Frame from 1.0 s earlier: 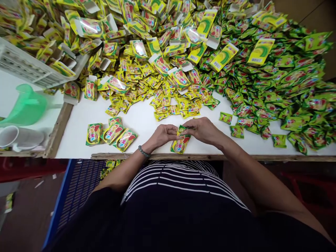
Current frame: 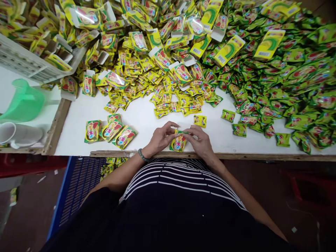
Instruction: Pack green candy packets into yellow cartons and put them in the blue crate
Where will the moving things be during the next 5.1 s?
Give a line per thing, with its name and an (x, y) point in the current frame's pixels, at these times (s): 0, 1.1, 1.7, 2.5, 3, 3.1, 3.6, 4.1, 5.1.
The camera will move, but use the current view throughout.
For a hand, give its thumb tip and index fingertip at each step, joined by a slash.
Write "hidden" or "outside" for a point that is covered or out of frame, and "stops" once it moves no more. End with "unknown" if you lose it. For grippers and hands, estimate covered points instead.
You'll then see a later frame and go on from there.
right hand: (187, 133)/(185, 132) (184, 128)/(184, 130) (184, 129)/(183, 131) (188, 130)/(185, 131) (190, 130)/(190, 134) (190, 130)/(189, 134) (192, 136)/(186, 137) (195, 134)/(191, 137) (190, 133)/(188, 139)

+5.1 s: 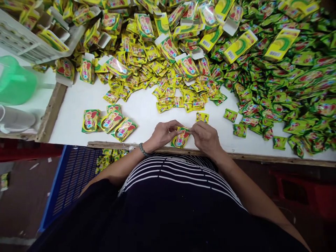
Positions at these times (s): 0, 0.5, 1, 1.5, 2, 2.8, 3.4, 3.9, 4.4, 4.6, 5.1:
yellow carton: (181, 138) (147, 128) (142, 127) (136, 125) (131, 123) stops
yellow carton: (187, 67) (187, 67) (187, 67) (188, 61) (187, 103) (184, 120) (184, 120) (184, 119) (184, 117) (183, 117) (183, 111)
small yellow sachet: (202, 118) (202, 118) (199, 119) (217, 109) (240, 97) (205, 106) (209, 105) (203, 106) hidden hidden hidden
green candy packet: hidden hidden (227, 113) (227, 113) (228, 110) (199, 118) (201, 116) (198, 114) (195, 112) hidden hidden
left hand: (184, 132)/(183, 129) (153, 118)/(151, 120) (173, 80)/(181, 62) (196, 71)/(177, 56) (189, 98)/(182, 95) (190, 120)/(187, 114) (190, 118)/(188, 111) (190, 116)/(188, 109) (191, 116)/(188, 108) (191, 115)/(187, 108) (188, 107)/(183, 96)
right hand: (191, 129)/(189, 135) (193, 122)/(191, 119) (199, 120)/(198, 114) unknown

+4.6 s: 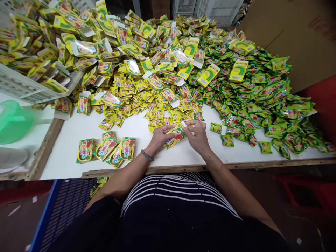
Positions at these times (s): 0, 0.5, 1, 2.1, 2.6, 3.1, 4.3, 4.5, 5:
yellow carton: (175, 137) (174, 132) (174, 137) (176, 140) (161, 142) (137, 144) (137, 137) stops
yellow carton: (169, 94) (169, 94) (169, 94) (169, 94) (169, 94) (169, 94) (169, 94) (169, 94) (174, 103)
green candy packet: (198, 116) (198, 116) (198, 116) (198, 116) (198, 116) (201, 119) (193, 135) (193, 130) (195, 128)
small yellow sachet: hidden hidden hidden hidden hidden hidden (185, 138) (186, 133) (186, 130)
left hand: (182, 134)/(178, 127) (178, 127)/(173, 118) (182, 132)/(176, 125) (179, 130)/(175, 126) (170, 132)/(169, 133) (150, 123)/(145, 123) (189, 137)/(182, 130) (194, 133)/(184, 127) (167, 98)/(178, 90)
right hand: (182, 127)/(180, 132) (183, 127)/(181, 121) (181, 131)/(181, 132) (183, 135)/(180, 128) (185, 123)/(182, 124) (194, 122)/(198, 116) (189, 135)/(189, 134) (192, 130)/(193, 126) (191, 128)/(190, 126)

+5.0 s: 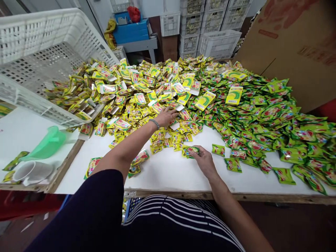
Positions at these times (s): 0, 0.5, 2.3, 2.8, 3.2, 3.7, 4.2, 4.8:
yellow carton: (174, 126) (177, 135) (174, 160) (173, 156) (174, 159) (172, 159) (152, 162) (122, 166)
green candy packet: (192, 150) (202, 146) hidden hidden hidden hidden hidden hidden
small yellow sachet: (186, 152) (194, 145) hidden hidden hidden hidden hidden hidden
green candy packet: (218, 150) (218, 150) (218, 150) (218, 150) (218, 150) (218, 150) (218, 150) (205, 153)
left hand: (168, 122)/(178, 115) (178, 136)/(172, 133) (181, 153)/(178, 144) (179, 150)/(175, 143) (179, 151)/(177, 145) (178, 149)/(176, 144) (162, 156)/(162, 152) (132, 169)/(127, 156)
right hand: (189, 150)/(190, 148) (199, 144)/(199, 142) (183, 151)/(184, 148) (181, 150)/(181, 145) (182, 149)/(183, 150) (182, 156)/(181, 151) (196, 150)/(191, 146) (203, 152)/(203, 148)

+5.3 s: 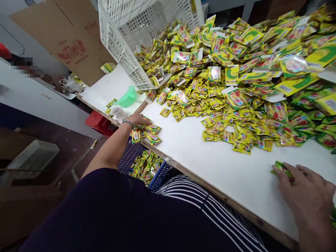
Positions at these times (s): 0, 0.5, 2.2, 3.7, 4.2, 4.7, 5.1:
yellow carton: (180, 97) (180, 97) (203, 96) (217, 135) (221, 140) (224, 145) (229, 139)
yellow carton: (139, 136) (126, 151) hidden hidden hidden hidden hidden
yellow carton: (136, 135) (128, 142) hidden hidden hidden hidden hidden
green candy packet: (282, 170) hidden (286, 167) (277, 133) (248, 136) (244, 143) hidden
small yellow sachet: hidden hidden hidden (271, 127) (260, 136) (245, 139) hidden
left hand: (152, 123)/(145, 118) (141, 139)/(140, 122) (217, 101)/(207, 97) (232, 129)/(228, 124) (237, 134)/(234, 131) (241, 142)/(239, 137) (244, 132)/(239, 129)

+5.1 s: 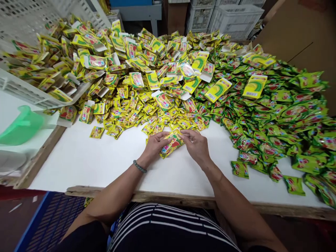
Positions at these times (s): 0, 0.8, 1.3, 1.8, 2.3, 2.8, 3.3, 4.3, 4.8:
yellow carton: (172, 143) (170, 142) (169, 145) (170, 146) (170, 148) (168, 148) (165, 148) (125, 156) (101, 158)
yellow carton: (218, 90) (218, 90) (218, 90) (218, 90) (218, 90) (218, 90) (218, 90) (218, 90) (201, 104)
left hand: (175, 140)/(172, 135) (174, 138)/(171, 130) (173, 137)/(166, 131) (173, 138)/(170, 132) (174, 139)/(172, 133) (173, 140)/(173, 133) (170, 137)/(168, 131) (138, 147)/(138, 143) (159, 132)/(151, 120)
right hand: (180, 135)/(178, 135) (178, 137)/(178, 141) (175, 139)/(171, 135) (178, 139)/(178, 135) (178, 139)/(176, 138) (178, 139)/(176, 137) (176, 140)/(170, 139) (193, 95)/(195, 93) (201, 100)/(206, 93)

